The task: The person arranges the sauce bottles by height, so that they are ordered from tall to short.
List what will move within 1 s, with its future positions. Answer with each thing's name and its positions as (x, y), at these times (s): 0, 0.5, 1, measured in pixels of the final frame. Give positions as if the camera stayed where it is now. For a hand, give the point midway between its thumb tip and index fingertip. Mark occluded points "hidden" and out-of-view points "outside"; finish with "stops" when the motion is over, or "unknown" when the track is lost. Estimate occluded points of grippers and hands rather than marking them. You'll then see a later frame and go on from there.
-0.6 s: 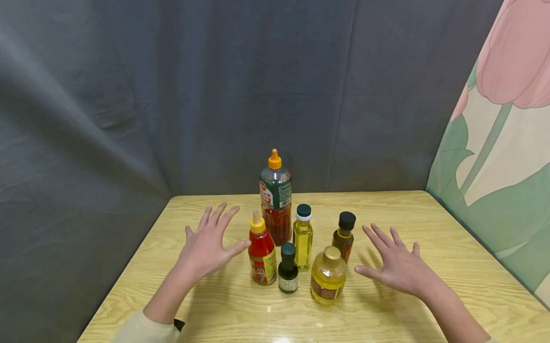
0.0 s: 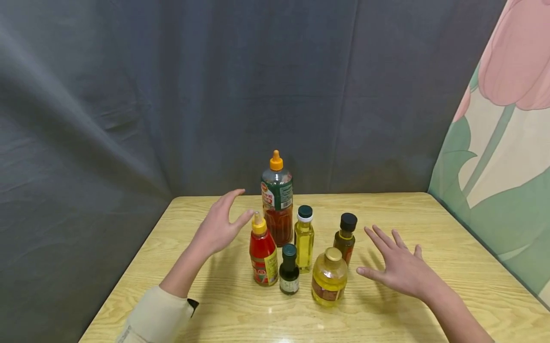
left hand: (255, 201) (261, 191) (271, 184)

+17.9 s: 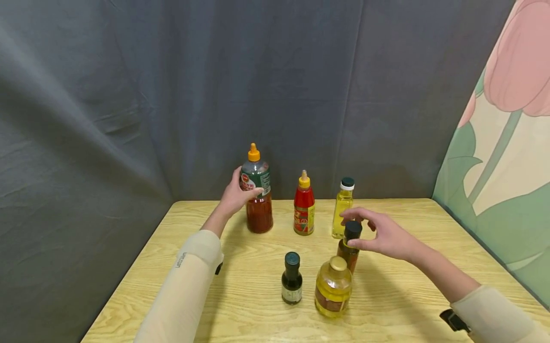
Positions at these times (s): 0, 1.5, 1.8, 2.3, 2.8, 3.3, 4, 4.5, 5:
olive oil bottle with black cap: (348, 251) (369, 237) (371, 230) (372, 222) (372, 218) stops
right hand: (350, 230) (374, 223) (378, 217) (378, 209) (378, 206) (377, 202) (383, 189) (380, 194) (340, 252)

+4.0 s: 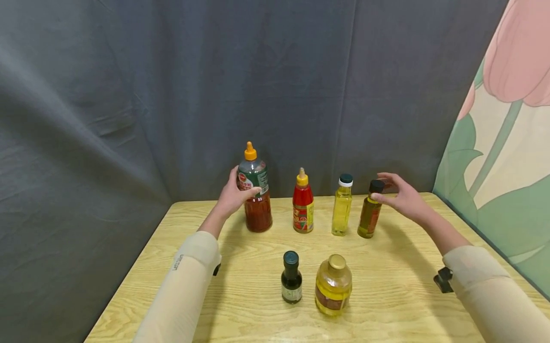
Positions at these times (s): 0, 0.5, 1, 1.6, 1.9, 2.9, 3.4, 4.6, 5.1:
wide yellow oil bottle with gold cap: (333, 287) (333, 287) (333, 287) (332, 286) (334, 286) (364, 267) (383, 253) (402, 228) (402, 225)
right hand: (382, 185) (379, 190) (339, 250) (336, 278) (337, 278) (367, 257) (388, 244) (408, 218) (409, 217)

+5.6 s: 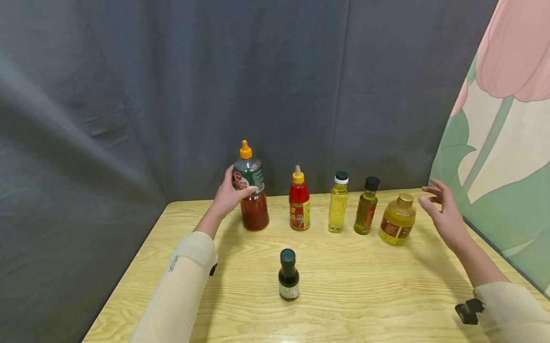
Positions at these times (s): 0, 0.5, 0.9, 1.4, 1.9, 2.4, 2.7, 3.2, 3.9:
small dark bottle with white label: (289, 276) (289, 276) (289, 276) (288, 276) (296, 276) (320, 266) (342, 256) (374, 245) (406, 241)
right hand: (431, 189) (387, 203) (325, 238) (294, 271) (302, 272) (328, 261) (349, 251) (383, 240) (418, 238)

